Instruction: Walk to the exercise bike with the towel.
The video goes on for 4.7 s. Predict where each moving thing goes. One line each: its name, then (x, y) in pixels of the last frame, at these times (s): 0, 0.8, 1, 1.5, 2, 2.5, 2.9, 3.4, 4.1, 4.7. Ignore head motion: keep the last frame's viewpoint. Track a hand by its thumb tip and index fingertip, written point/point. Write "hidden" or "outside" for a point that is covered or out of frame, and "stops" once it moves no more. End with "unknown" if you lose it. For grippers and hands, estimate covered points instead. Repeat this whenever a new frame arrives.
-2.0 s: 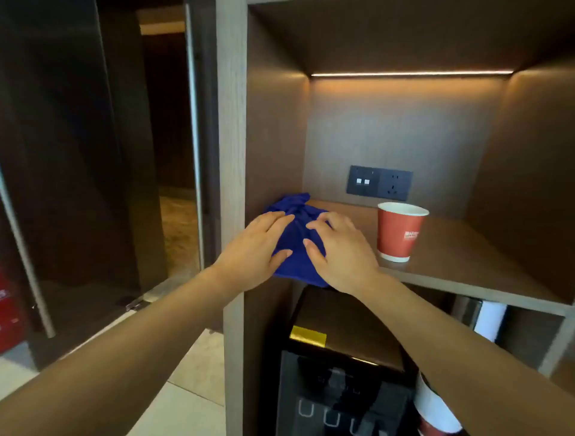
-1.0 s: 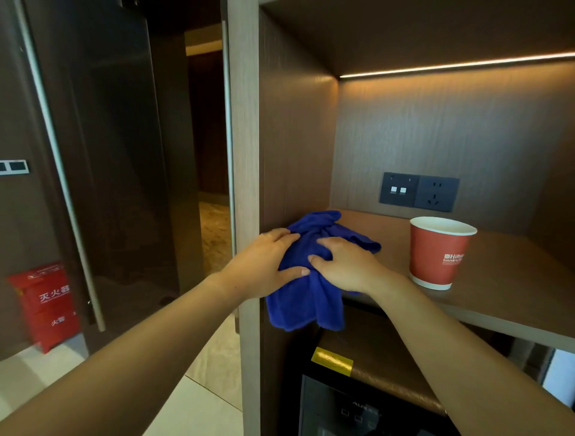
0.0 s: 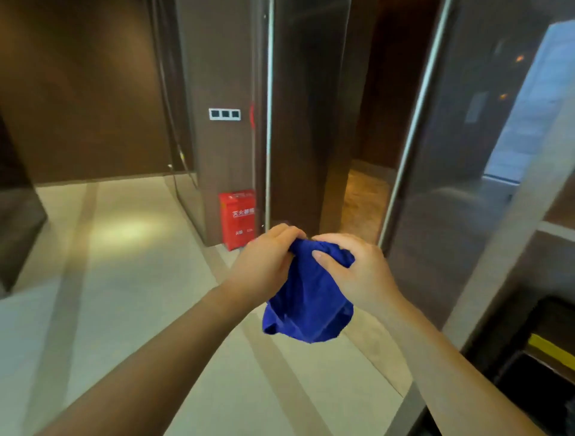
blue towel: (307, 291) outside outside hidden hidden hidden hidden hidden hidden hidden
left hand: (287, 249)/(306, 238) outside outside unknown
right hand: (314, 251)/(310, 239) outside outside unknown

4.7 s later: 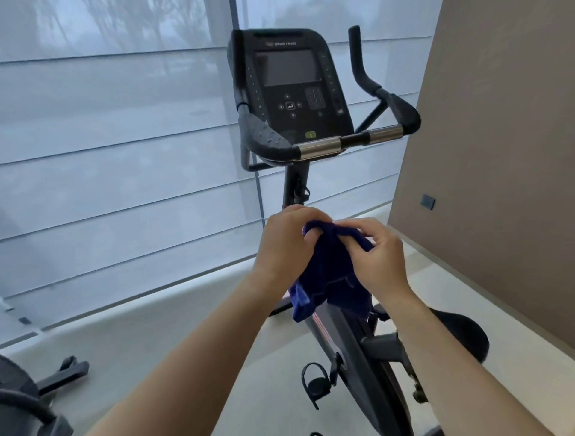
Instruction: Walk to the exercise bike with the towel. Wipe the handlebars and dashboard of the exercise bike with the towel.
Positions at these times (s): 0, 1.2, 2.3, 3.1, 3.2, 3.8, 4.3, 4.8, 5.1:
blue towel: (329, 271) (332, 162) (326, 165) (294, 154) (284, 167) (305, 171) (304, 168) (306, 166) (310, 172)
left hand: (315, 224)/(335, 220) (341, 130)/(336, 124) (328, 149)/(319, 132) (286, 119)/(291, 105) (287, 141)/(291, 121) (305, 144)/(307, 137) (303, 130)/(304, 129) (307, 137)/(306, 143) (309, 143)/(305, 144)
right hand: (344, 233)/(335, 224) (343, 126)/(338, 127) (331, 149)/(319, 129) (295, 130)/(294, 117) (289, 140)/(289, 135) (313, 137)/(309, 131) (313, 128)/(308, 132) (314, 132)/(310, 140) (314, 131)/(310, 140)

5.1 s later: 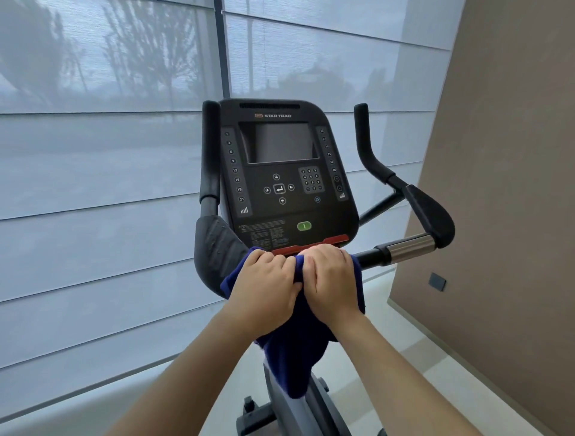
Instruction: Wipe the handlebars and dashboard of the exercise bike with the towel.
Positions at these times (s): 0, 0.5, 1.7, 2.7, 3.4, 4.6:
blue towel: (298, 322) (301, 325) (233, 304) (230, 316) (236, 324) (190, 280)
left hand: (299, 275)/(293, 271) (309, 274)/(304, 260) (237, 269)/(251, 253) (235, 260)/(251, 236) (243, 260)/(258, 239) (193, 222)/(210, 206)
right hand: (308, 255)/(302, 262) (317, 257)/(309, 255) (242, 256)/(256, 246) (245, 257)/(251, 241) (244, 261)/(250, 250) (203, 219)/(212, 208)

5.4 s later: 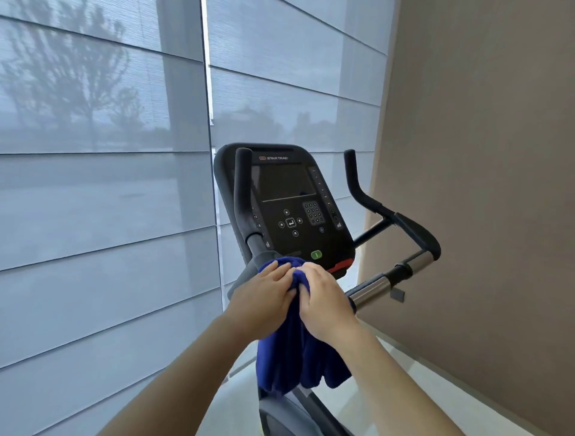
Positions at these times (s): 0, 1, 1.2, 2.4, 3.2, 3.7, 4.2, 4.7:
blue towel: (295, 333) (284, 333) (282, 314) (276, 309) (256, 292) (241, 265) stops
left hand: (295, 283)/(299, 264) (287, 264)/(297, 246) (283, 265)/(296, 252) (276, 288)/(290, 263) (245, 240)/(266, 231) (242, 226)/(258, 211) (246, 247)/(260, 219) (247, 234)/(258, 219)
right hand: (299, 279)/(291, 271) (288, 266)/(286, 265) (288, 268)/(286, 259) (278, 293)/(297, 267) (275, 249)/(273, 232) (241, 223)/(261, 208) (249, 243)/(267, 211) (246, 235)/(263, 218)

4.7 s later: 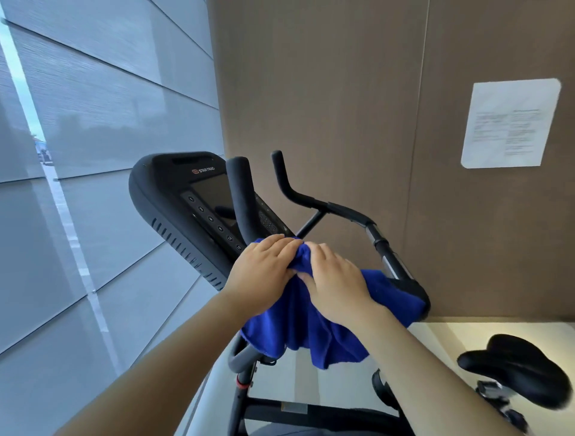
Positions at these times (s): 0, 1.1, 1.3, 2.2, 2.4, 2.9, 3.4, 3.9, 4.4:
blue towel: (307, 313) (251, 243) (263, 254) (270, 284) (249, 232) (270, 272) (302, 303) (308, 297) (246, 241)
left hand: (294, 267)/(297, 244) (235, 211)/(259, 172) (253, 232)/(271, 197) (246, 264)/(271, 238) (223, 212)/(243, 179) (256, 255)/(268, 216) (307, 270)/(308, 247) (296, 273)/(309, 264) (232, 207)/(255, 174)
right hand: (296, 268)/(303, 240) (259, 215)/(263, 179) (270, 229)/(268, 203) (290, 259)/(274, 238) (281, 211)/(260, 179) (281, 242)/(262, 221) (302, 273)/(310, 241) (317, 280)/(315, 266) (237, 216)/(255, 179)

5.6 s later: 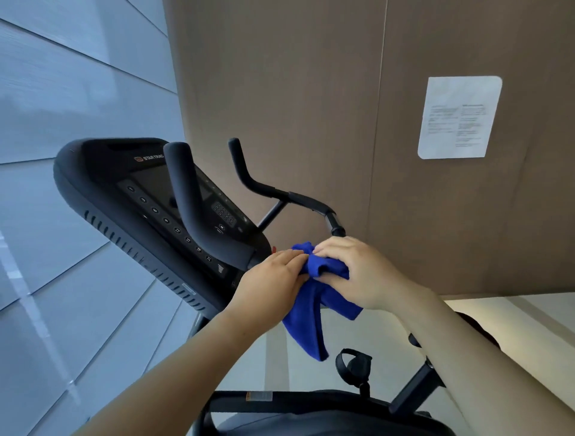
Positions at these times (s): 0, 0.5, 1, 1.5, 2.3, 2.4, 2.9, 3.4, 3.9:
blue towel: (313, 295) (332, 278) (299, 252) (199, 184) (211, 216) (210, 217) (249, 245) (354, 269) (374, 297)
left hand: (310, 266)/(315, 252) (307, 253)/(315, 240) (277, 233)/(276, 215) (183, 161)/(189, 130) (203, 234)/(202, 184) (201, 230)/(200, 183) (226, 253)/(229, 217) (324, 253)/(319, 240) (366, 262)/(348, 254)
right hand: (316, 273)/(309, 261) (329, 261)/(330, 254) (295, 227)/(296, 223) (205, 178)/(198, 140) (213, 223)/(196, 179) (213, 220)/(195, 177) (243, 236)/(227, 234) (342, 243)/(320, 256) (366, 265)/(341, 259)

